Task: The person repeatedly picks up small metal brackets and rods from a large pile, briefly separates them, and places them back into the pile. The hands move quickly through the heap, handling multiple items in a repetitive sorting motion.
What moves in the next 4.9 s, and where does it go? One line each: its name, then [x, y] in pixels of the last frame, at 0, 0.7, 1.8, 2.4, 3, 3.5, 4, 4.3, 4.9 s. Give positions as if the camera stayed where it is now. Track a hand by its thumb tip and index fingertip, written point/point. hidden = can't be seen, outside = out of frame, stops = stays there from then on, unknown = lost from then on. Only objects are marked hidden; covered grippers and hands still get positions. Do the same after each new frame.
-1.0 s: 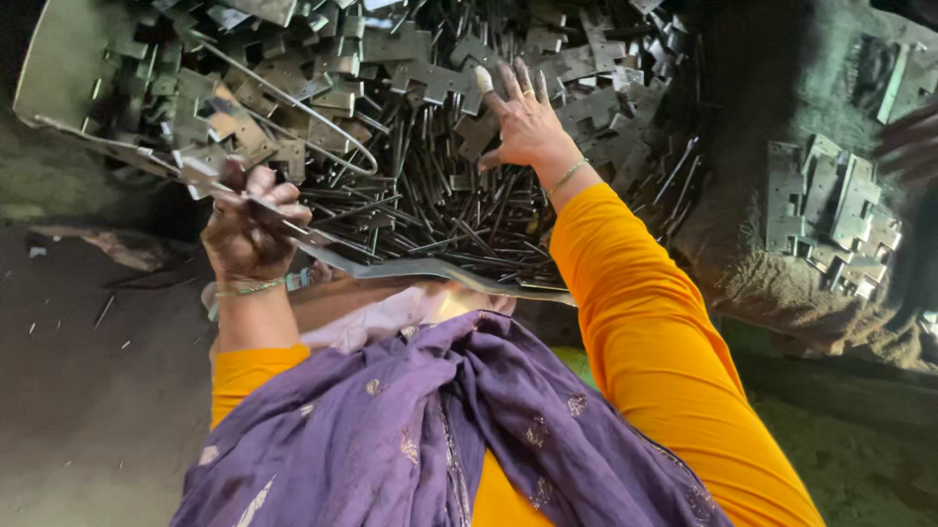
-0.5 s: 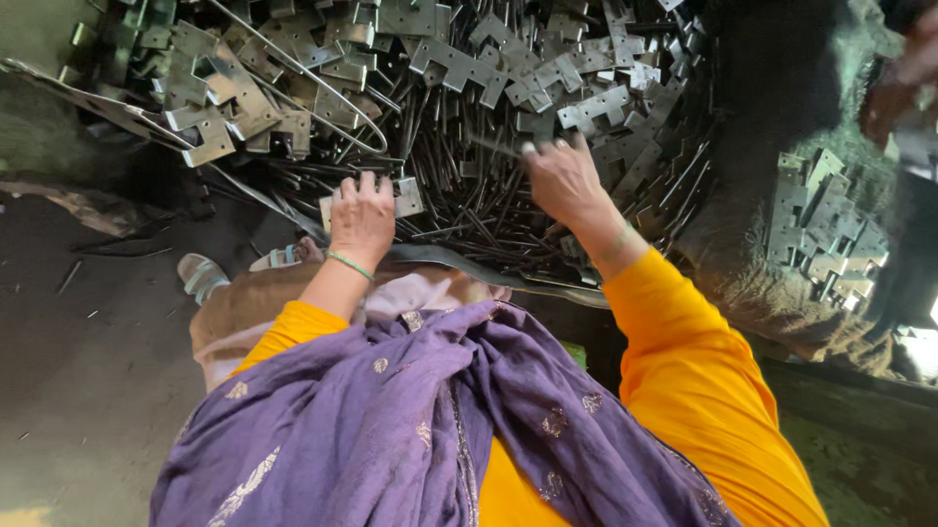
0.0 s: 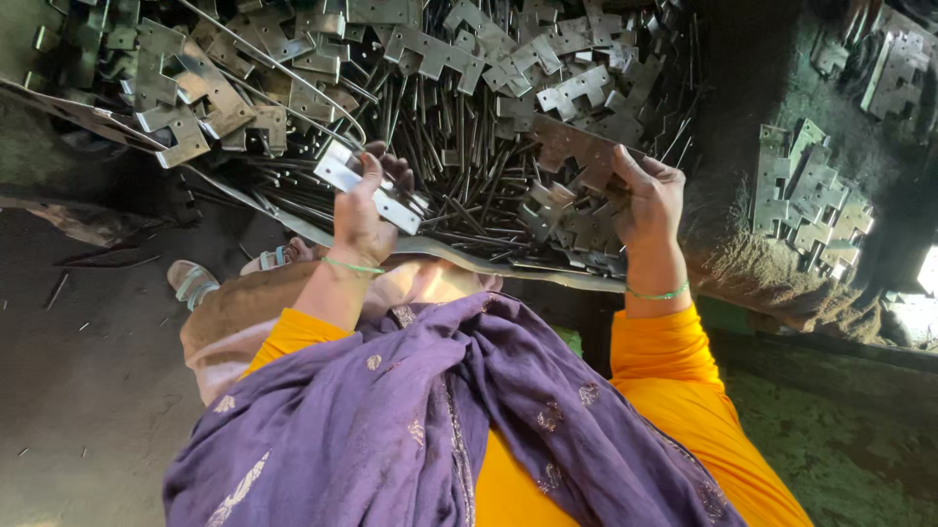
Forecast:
shiny notched hinge plate: [368, 186] [493, 131] [334, 130] [410, 207] [347, 201] [350, 201] [384, 220] [437, 219] [736, 134]
notched metal hinge plate: [576, 151] [551, 170] [552, 136] hidden hidden hidden hidden hidden hidden
notched metal hinge plate: hidden hidden hidden hidden [536, 156] [503, 192] [579, 159] [492, 175] [737, 122]
brownish notched hinge plate: hidden [496, 209] [496, 209] [496, 209] [496, 209] [496, 209] [496, 209] [489, 205] [478, 200]
left hand: [369, 156]/[382, 147] [503, 149]/[498, 120] [367, 123]/[359, 90] [419, 202]/[418, 205] [346, 172]/[361, 169] [368, 179]/[370, 160] [400, 198]/[411, 180] [436, 199]/[460, 181] [437, 227]/[466, 195]
right hand: [619, 155]/[614, 158] [566, 216]/[562, 172] [547, 164]/[544, 139] [460, 141]/[466, 131] [573, 143]/[570, 145] [516, 217]/[524, 175] [612, 149]/[616, 127] [503, 207]/[505, 167] [739, 178]/[755, 146]

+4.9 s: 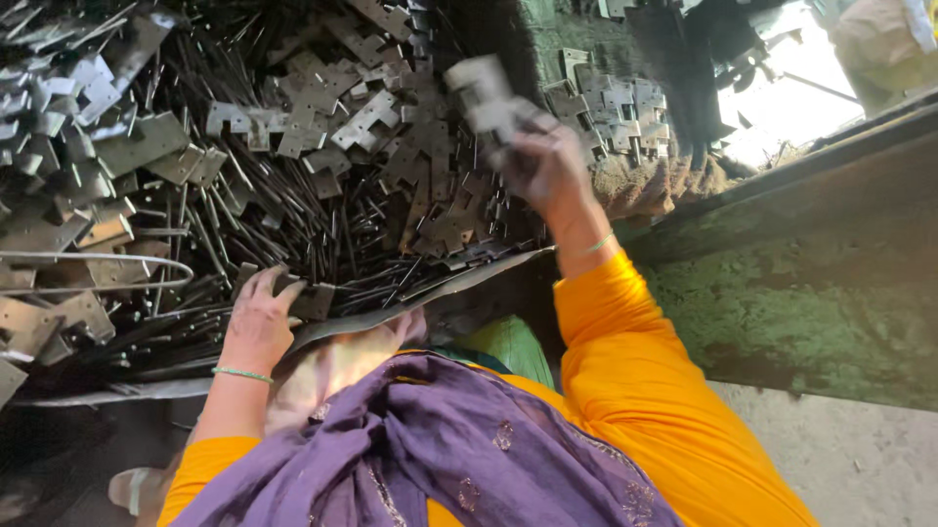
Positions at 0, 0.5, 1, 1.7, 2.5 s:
shiny notched hinge plate: [491, 110] [576, 91] hidden hidden hidden
notched metal hinge plate: [485, 100] [570, 85] hidden hidden hidden
brownish notched hinge plate: [287, 296] [267, 273] [126, 315] [237, 248] [288, 322]
silver notched hinge plate: [365, 122] [365, 122] [353, 119] [400, 204] [310, 323]
left hand: [292, 322]/[300, 280] [259, 294]/[260, 276] [153, 301]/[148, 272] [253, 254]/[238, 254] [262, 303]/[276, 292]
right hand: [515, 145]/[513, 111] [561, 92]/[556, 75] [347, 169]/[323, 125] [414, 206]/[390, 167] [322, 333]/[286, 316]

